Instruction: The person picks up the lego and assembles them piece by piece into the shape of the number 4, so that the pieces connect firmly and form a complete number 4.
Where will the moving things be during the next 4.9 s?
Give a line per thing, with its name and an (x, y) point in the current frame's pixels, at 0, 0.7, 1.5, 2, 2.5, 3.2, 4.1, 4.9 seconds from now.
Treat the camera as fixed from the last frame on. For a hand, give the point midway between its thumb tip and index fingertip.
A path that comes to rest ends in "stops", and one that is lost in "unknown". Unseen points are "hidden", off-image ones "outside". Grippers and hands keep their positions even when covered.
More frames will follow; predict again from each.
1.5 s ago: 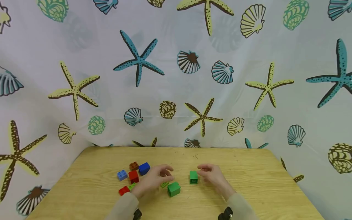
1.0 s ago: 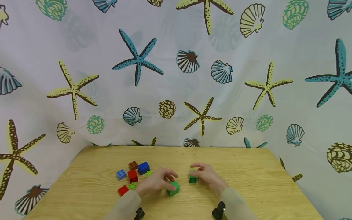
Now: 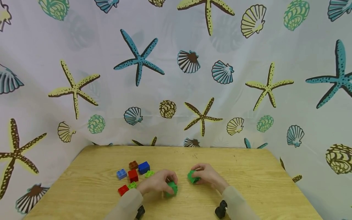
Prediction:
tall green lego brick: (172, 189) (177, 177) (184, 172) (186, 171) (190, 175) stops
tall green lego brick: (193, 177) (191, 180) (190, 183) (190, 184) (190, 186) stops
left hand: (167, 180) (171, 165) (175, 164) (178, 165) (181, 168) (182, 171) (182, 172) (175, 169)
right hand: (181, 166) (180, 170) (178, 174) (179, 174) (180, 175) (180, 176) (180, 176) (180, 173)

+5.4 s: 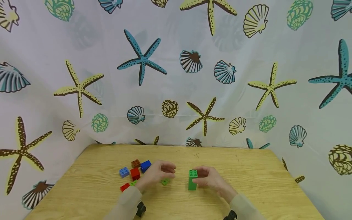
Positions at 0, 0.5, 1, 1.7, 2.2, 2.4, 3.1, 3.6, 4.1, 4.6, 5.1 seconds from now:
long lime green lego plate: (164, 182) (164, 182) (164, 182) (161, 179) (163, 179) (163, 179) (168, 168) (171, 165) (177, 167) (183, 167) (187, 169)
left hand: (167, 164) (158, 162) (155, 166) (157, 171) (158, 171) (159, 171) (164, 162) (166, 159) (173, 160) (178, 161) (180, 162)

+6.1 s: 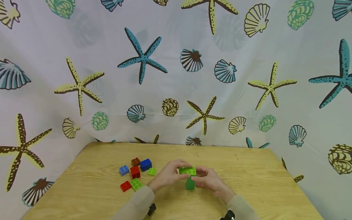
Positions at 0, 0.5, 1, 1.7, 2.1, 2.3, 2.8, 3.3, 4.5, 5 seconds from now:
long lime green lego plate: (136, 185) (136, 185) (136, 185) (136, 185) (136, 185) (136, 185) (136, 185) (136, 185) (136, 185) (144, 185)
left hand: (182, 165) (182, 165) (182, 165) (182, 164) (180, 163) (177, 162) (168, 162) (162, 162) (140, 173) (136, 178)

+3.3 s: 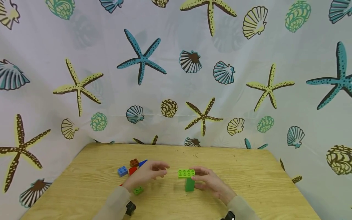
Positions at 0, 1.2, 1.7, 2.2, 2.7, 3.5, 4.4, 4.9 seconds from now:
long lime green lego plate: (138, 190) (138, 190) (138, 186) (136, 186) (140, 185) (152, 175) (164, 169) (169, 165)
left hand: (161, 163) (139, 174) (135, 179) (133, 180) (137, 179) (149, 169) (161, 161) (167, 158)

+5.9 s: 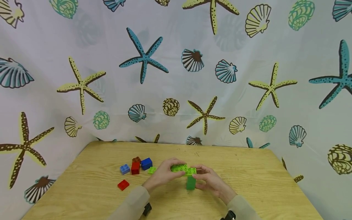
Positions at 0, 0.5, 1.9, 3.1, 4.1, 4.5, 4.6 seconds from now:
left hand: (177, 162) (177, 162) (178, 162) (176, 157) (156, 151) (154, 153) (153, 155)

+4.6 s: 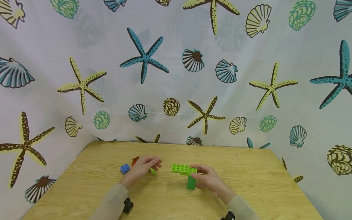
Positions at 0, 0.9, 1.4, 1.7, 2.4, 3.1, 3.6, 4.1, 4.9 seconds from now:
small flat red lego brick: (123, 184) (123, 184) (125, 184) (125, 184) (128, 179) (143, 170) (158, 166) (168, 168) (175, 173)
left hand: (153, 155) (134, 172) (125, 177) (124, 178) (127, 174) (142, 164) (155, 160) (164, 161) (170, 162)

